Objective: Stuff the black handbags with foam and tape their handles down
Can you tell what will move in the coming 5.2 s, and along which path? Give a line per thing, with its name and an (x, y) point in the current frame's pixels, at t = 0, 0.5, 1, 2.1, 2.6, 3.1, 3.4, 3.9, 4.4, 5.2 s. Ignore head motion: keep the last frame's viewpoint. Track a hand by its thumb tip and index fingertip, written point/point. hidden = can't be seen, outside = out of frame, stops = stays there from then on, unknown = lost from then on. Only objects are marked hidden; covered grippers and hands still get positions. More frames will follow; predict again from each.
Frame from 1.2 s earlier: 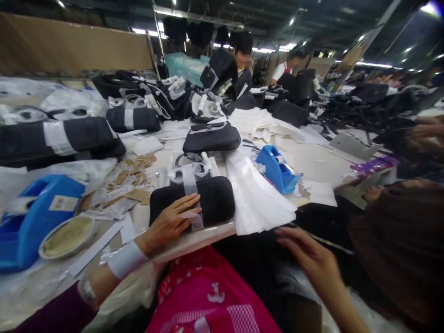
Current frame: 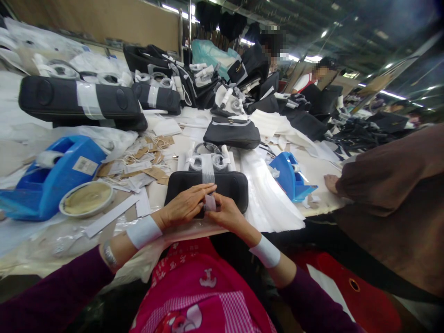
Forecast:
translucent wrapping strip: (210, 200) (214, 231) (212, 230) (210, 227) (210, 214) (209, 196) stops
left hand: (202, 205)/(217, 192) (202, 209)/(218, 195) (204, 205)/(219, 196) (206, 204)/(220, 195) (205, 203)/(219, 195) (205, 204)/(214, 198) (200, 198)/(208, 189) (202, 198)/(208, 189) (201, 200)/(209, 192) (203, 199)/(212, 188)
right hand: (208, 214)/(209, 210) (220, 238)/(218, 246) (217, 243)/(213, 246) (210, 255)/(211, 261) (217, 229)/(214, 240) (210, 182)/(211, 189) (211, 181)/(211, 184) (209, 179)/(209, 182) (211, 182)/(207, 182) (210, 183)/(208, 183)

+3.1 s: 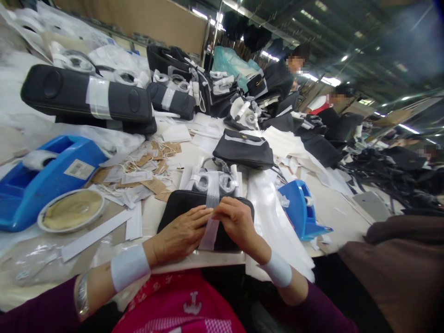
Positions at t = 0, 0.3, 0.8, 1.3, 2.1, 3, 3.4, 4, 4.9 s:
black handbag with wrapped handles: (207, 218) (208, 217) (207, 217) (206, 217) (207, 215) (207, 216) (206, 216) (208, 214) (218, 215)
translucent wrapping strip: (211, 227) (211, 225) (210, 225) (210, 226) (211, 226) (206, 252) (209, 225) (210, 223) hidden
left hand: (205, 235)/(217, 228) (201, 226)/(212, 218) (202, 226)/(212, 217) (201, 227)/(212, 219) (204, 227)/(215, 215) (206, 230)/(216, 217) (202, 228)/(212, 215) (206, 228)/(216, 216) unknown
right hand: (215, 211)/(215, 220) (216, 207)/(216, 212) (214, 204)/(213, 208) (215, 207)/(211, 206) (214, 207)/(211, 206) (196, 301)/(208, 305) (215, 201)/(215, 205) (214, 200)/(212, 202) (353, 215)/(342, 212)

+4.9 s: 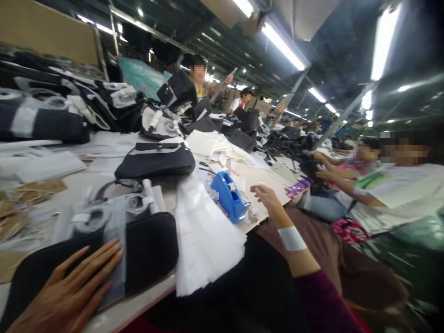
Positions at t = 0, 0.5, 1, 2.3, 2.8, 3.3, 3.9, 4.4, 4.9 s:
translucent wrapping strip: hidden hidden (112, 258) (109, 267) (108, 261) (110, 261) (113, 260) (107, 272) (104, 273)
right hand: (254, 189)/(249, 190) (248, 198)/(247, 195) (257, 218)/(255, 222) (105, 227)/(94, 219) (202, 179)/(197, 177) (242, 197)/(244, 195) (234, 217)/(236, 224) (100, 237)/(109, 237) (85, 240)/(101, 240)

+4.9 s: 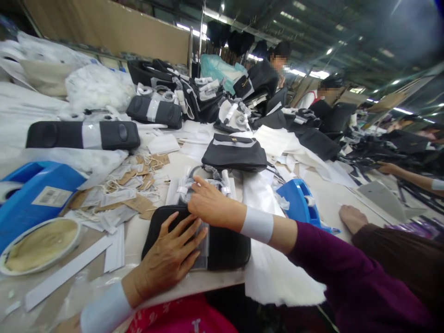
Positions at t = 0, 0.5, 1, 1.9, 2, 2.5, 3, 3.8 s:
translucent wrapping strip: (201, 240) (200, 232) (197, 227) stops
brown paper hang tag with string: hidden hidden hidden hidden (161, 159) (144, 147) (169, 147) (139, 136)
left hand: (198, 249)/(210, 233) (187, 246)/(207, 231) (167, 220)/(163, 201) (172, 168)/(170, 170) (163, 161)/(160, 162) (155, 137)/(150, 137) (167, 99)/(172, 93) (136, 129)/(136, 129)
right hand: (191, 209)/(198, 212) (200, 191)/(199, 179) (222, 182)/(225, 176) (204, 178)/(200, 180) (203, 179)/(199, 179) (191, 166)/(181, 157) (153, 124)/(145, 120) (146, 123)/(140, 129)

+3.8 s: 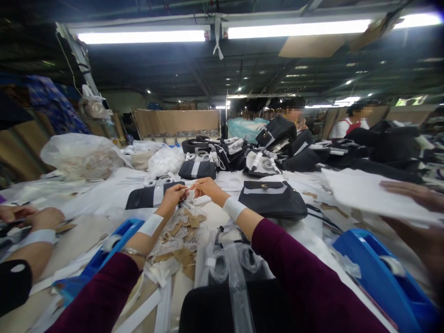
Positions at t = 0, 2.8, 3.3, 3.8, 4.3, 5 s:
brown paper hang tag with string: (189, 195) (235, 230) (235, 232) (239, 225) (242, 226) (231, 225)
left hand: (188, 190)/(188, 190) (231, 230)/(232, 226) (234, 231)/(230, 225) (237, 229)/(232, 227) (235, 233)/(228, 223) (230, 231)/(231, 223)
right hand: (195, 186)/(191, 191) (236, 235)/(238, 235) (234, 234)/(236, 233) unknown

